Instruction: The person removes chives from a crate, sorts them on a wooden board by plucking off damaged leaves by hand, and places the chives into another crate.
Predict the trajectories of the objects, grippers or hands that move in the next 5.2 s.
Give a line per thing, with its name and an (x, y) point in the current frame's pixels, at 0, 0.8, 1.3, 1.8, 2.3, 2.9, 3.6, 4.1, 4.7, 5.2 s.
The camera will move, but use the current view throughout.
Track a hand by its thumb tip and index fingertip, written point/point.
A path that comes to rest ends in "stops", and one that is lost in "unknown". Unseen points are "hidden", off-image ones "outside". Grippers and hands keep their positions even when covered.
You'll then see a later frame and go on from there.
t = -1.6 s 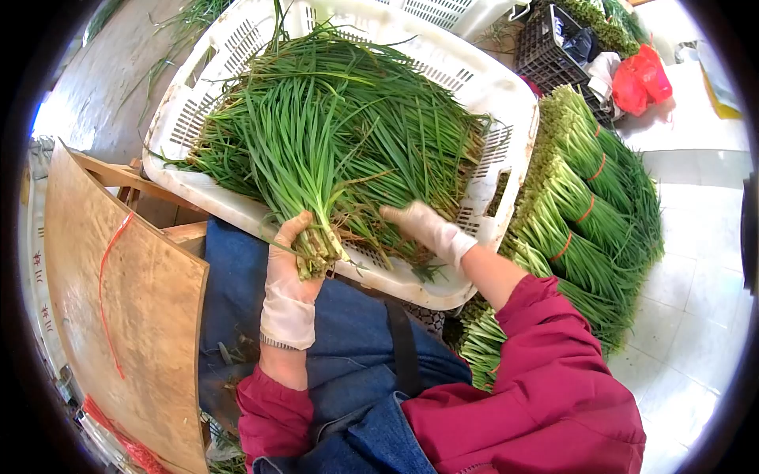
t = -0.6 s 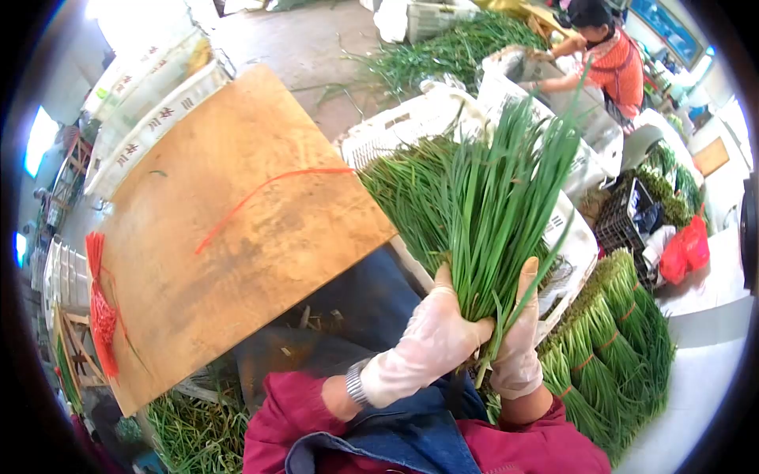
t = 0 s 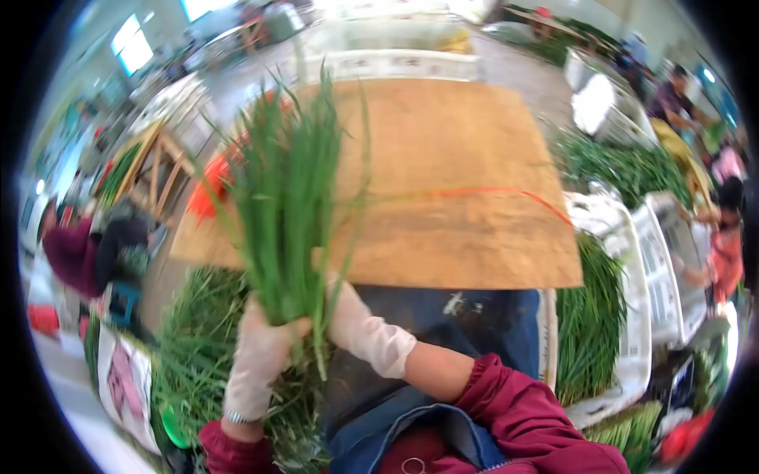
bunch of green chives: (291, 213) (295, 264) (303, 264) (304, 262) (306, 260) (310, 256) (319, 257) (307, 264) stops
long yellowed chive leaf: hidden hidden hidden (270, 228) (273, 231) (273, 228) (269, 234) (190, 306) hidden hidden
left hand: (310, 321)/(291, 289) (282, 324)/(275, 305) (307, 321)/(314, 310) (276, 312)/(262, 312) (204, 342)/(216, 340) (220, 245)/(225, 237) (281, 238)/(280, 243) (207, 302)/(218, 306) (290, 334)/(279, 306) (305, 345)/(285, 327)
right hand: (324, 255)/(288, 271) (383, 308)/(358, 318) (328, 333)/(322, 323) (320, 351)/(318, 341) (323, 352)/(321, 337) (328, 352)/(327, 340) (330, 351)/(328, 340) (323, 344)/(323, 340) stops

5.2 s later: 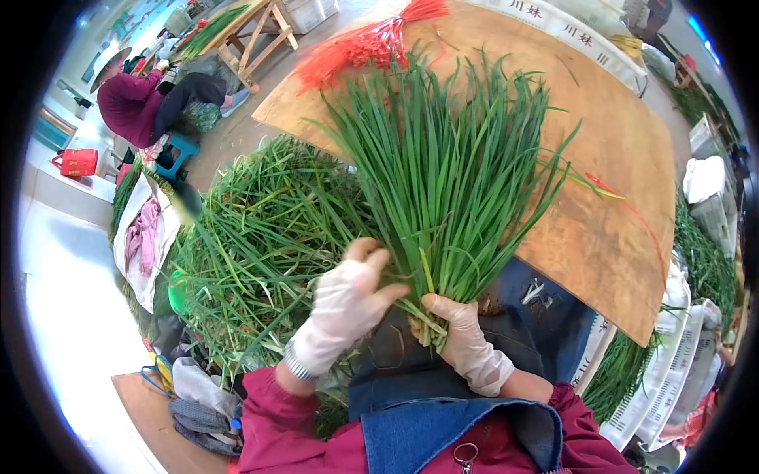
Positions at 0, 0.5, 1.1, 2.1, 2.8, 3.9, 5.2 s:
bunch of green chives: (439, 196) (441, 195) (449, 184) (454, 191) (424, 186) (431, 192) (397, 187)
left hand: (402, 287)/(384, 255) (359, 303)/(354, 301) (399, 281)/(396, 278) (426, 174)/(424, 141) (157, 210)/(151, 208) (187, 208)/(174, 196) (284, 278)/(271, 244)
right hand: (428, 297)/(423, 290) (427, 298)/(420, 291) (420, 314)/(422, 296) (424, 312)/(429, 307) (423, 321)/(424, 305) (441, 318)/(428, 310) (397, 328)/(403, 309)

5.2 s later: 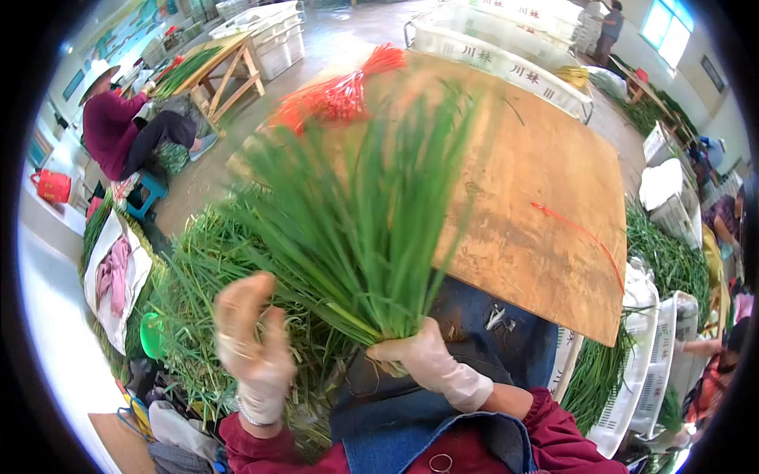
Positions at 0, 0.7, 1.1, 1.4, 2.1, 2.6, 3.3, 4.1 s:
bunch of green chives: (362, 231) (317, 251) (307, 239) (312, 231) (328, 249) (308, 234) (338, 250) (403, 210)
left hand: (273, 309)/(264, 279) (264, 250)/(246, 231) (376, 259)/(376, 222) (387, 249)/(387, 237) (130, 292)/(132, 290) (398, 294)/(372, 276) (168, 304)/(167, 281) (326, 326)/(330, 311)
right hand: (371, 352)/(374, 337) (377, 348)/(385, 312) (378, 350)/(390, 311) (380, 346)/(389, 313) (383, 345)/(391, 313) (383, 346)/(393, 315) (379, 346)/(388, 317) (462, 305)/(420, 301)

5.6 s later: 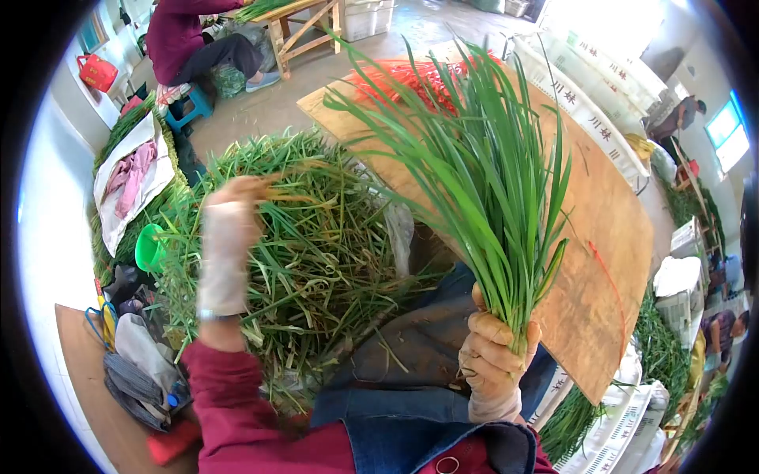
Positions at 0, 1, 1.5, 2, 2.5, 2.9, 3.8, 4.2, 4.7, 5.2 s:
bunch of green chives: (492, 201) (491, 202) (494, 203) (506, 208) (501, 212) (501, 218) (483, 227) (471, 250) (468, 242) (604, 127)
left hand: (263, 191)/(271, 188) (394, 225)/(403, 223) (320, 226)/(306, 197) (251, 169)/(244, 154) (482, 273)/(491, 260) (294, 188)/(302, 177) (467, 261)/(461, 248) (441, 270)/(446, 265) (444, 267)/(448, 260) (601, 164)/(592, 134)
right hand: (536, 321)/(474, 285) (536, 321)/(473, 286) (540, 317)/(479, 282) (548, 319)/(487, 286) (542, 321)/(481, 285) (542, 321)/(483, 287) (389, 344)/(380, 328) (420, 342)/(407, 321) (491, 273)/(481, 264) (626, 130)/(606, 112)

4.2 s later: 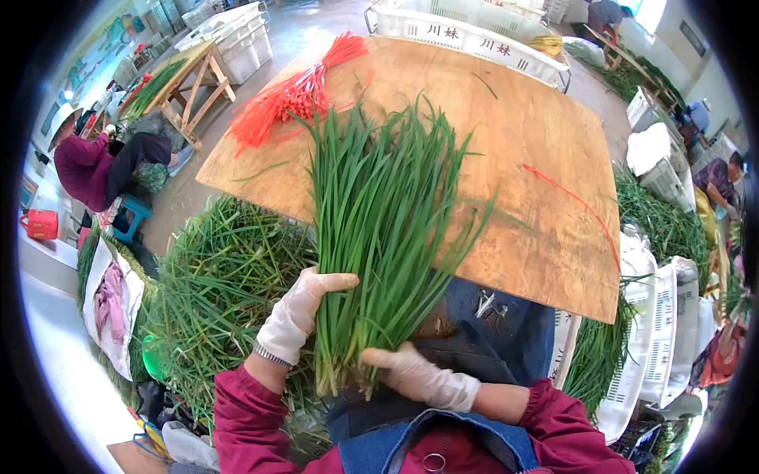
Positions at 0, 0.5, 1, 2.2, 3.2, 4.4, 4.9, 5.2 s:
bunch of green chives: (377, 243) (373, 237) (362, 61) outside (289, 80) (284, 170) (370, 163) (372, 175)
left hand: (350, 278)/(361, 268) (352, 275)/(361, 263) (378, 107)/(376, 74) (403, 16)/outside (244, 349)/(209, 324) (251, 288)/(226, 265) (303, 263)/(295, 252) (256, 259)/(263, 252)
right hand: (365, 352)/(353, 334) (412, 255)/(404, 247) (366, 47)/(358, 43) outside outside outside (406, 35)/(413, 43) (412, 53)/(415, 62)

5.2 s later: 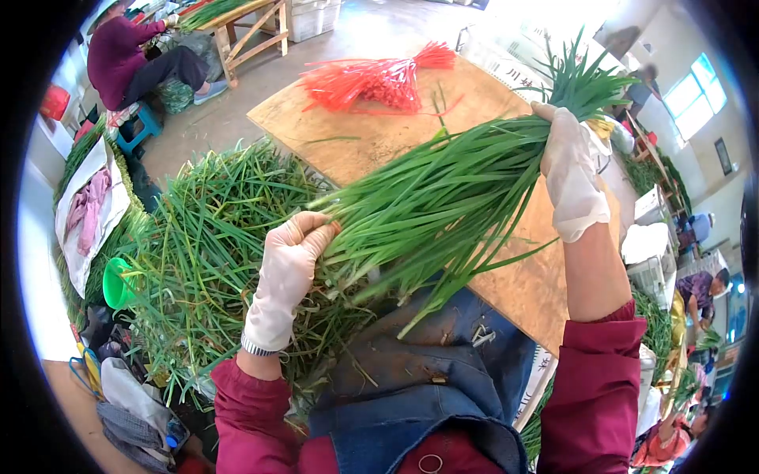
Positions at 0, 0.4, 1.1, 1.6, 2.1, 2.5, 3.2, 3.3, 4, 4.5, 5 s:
bunch of green chives: (457, 190) (456, 199) (454, 211) (455, 220) (457, 223) (450, 224) (448, 229) stops
left hand: (334, 229)/(339, 224) (236, 280)/(236, 273) (390, 275)/(387, 262) (248, 299)/(240, 279) (384, 276)/(383, 269) (365, 275)/(366, 273) (386, 288)/(380, 274) (384, 289)/(379, 278) (400, 285)/(402, 280) (204, 301)/(203, 294) (389, 316)/(389, 288)
right hand: (539, 106)/(536, 115) (549, 132)/(547, 137) (553, 145)/(552, 149) (552, 159)/(551, 163) (555, 164)/(551, 165) (556, 162)/(548, 165) (554, 179)/(548, 182) (553, 180)/(547, 184) (550, 180)/(547, 184) (543, 189)/(538, 193) (541, 194)/(532, 197)

